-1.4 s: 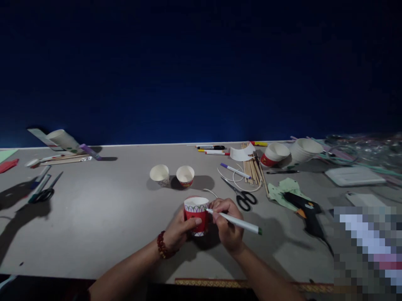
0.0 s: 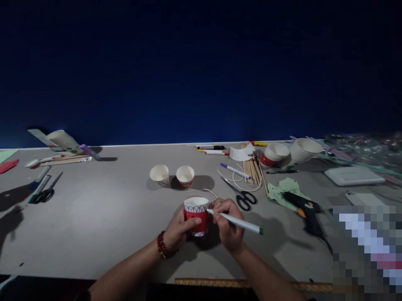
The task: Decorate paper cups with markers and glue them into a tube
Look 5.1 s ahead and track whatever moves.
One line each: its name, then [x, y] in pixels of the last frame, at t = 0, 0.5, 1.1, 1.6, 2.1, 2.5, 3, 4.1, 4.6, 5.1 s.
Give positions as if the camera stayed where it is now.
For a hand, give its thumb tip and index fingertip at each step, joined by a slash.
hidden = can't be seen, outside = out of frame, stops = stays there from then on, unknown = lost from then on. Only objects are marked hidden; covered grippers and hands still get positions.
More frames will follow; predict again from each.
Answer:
left hand: [201, 220]/[201, 201] [201, 219]/[202, 202] [201, 220]/[202, 201] [201, 219]/[202, 200] [201, 220]/[202, 200] [202, 220]/[202, 201] [200, 220]/[201, 202] [200, 220]/[201, 201] [200, 218]/[203, 202] [190, 210]/[198, 196]

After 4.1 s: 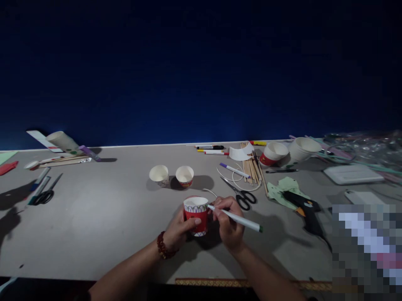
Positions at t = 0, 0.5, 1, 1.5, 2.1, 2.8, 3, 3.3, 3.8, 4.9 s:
white marker with green end: [235, 217] [237, 217] [230, 218] [229, 221] [230, 224] [229, 223] stops
left hand: [200, 220]/[201, 201] [199, 218]/[202, 202] [190, 210]/[197, 196] [197, 217]/[196, 197] [205, 221]/[198, 197] stops
right hand: [216, 207]/[218, 212] [219, 206]/[221, 212] [211, 211]/[215, 216] [210, 213]/[212, 217] [210, 214]/[211, 215] [208, 214]/[209, 214] [209, 215]/[209, 215] [210, 215]/[209, 215] [211, 211]/[210, 213] [209, 214]/[208, 214]

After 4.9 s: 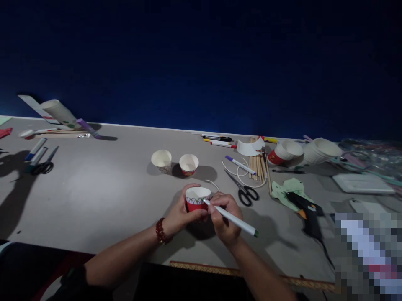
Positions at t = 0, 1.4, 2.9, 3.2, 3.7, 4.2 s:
white marker with green end: [231, 217] [232, 218] [239, 215] [235, 218] stops
right hand: [211, 206]/[211, 206] [212, 207]/[212, 208] [219, 202]/[220, 207] [215, 205]/[215, 207] stops

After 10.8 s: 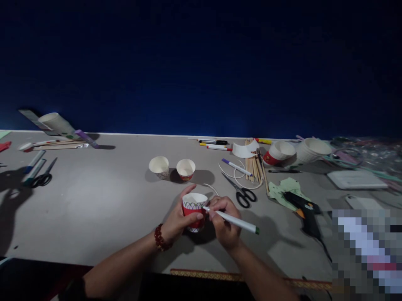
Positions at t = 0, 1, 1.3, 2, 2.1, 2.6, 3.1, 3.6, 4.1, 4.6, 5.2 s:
white marker with green end: [231, 219] [232, 217] [233, 216] [235, 211] [235, 213] [234, 220] [230, 219] [230, 219] [230, 219] [231, 219] [233, 216]
right hand: [211, 209]/[212, 213] [213, 207]/[213, 211] [214, 205]/[215, 210] [217, 203]/[221, 209] [216, 205]/[220, 210] [213, 208]/[214, 214] [210, 209]/[211, 212] [211, 209]/[212, 213] [211, 209]/[211, 213] [212, 209]/[212, 213] [214, 205]/[214, 210]

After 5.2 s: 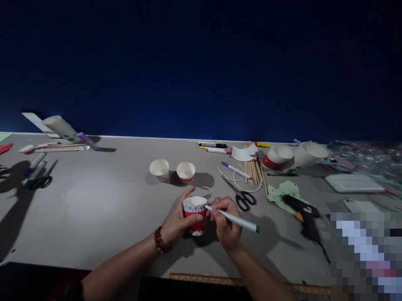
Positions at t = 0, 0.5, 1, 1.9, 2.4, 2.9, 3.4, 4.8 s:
left hand: [201, 216]/[195, 187] [202, 216]/[195, 187] [201, 216]/[194, 188] [199, 214]/[195, 187] [194, 210]/[193, 189] [199, 213]/[193, 187] stops

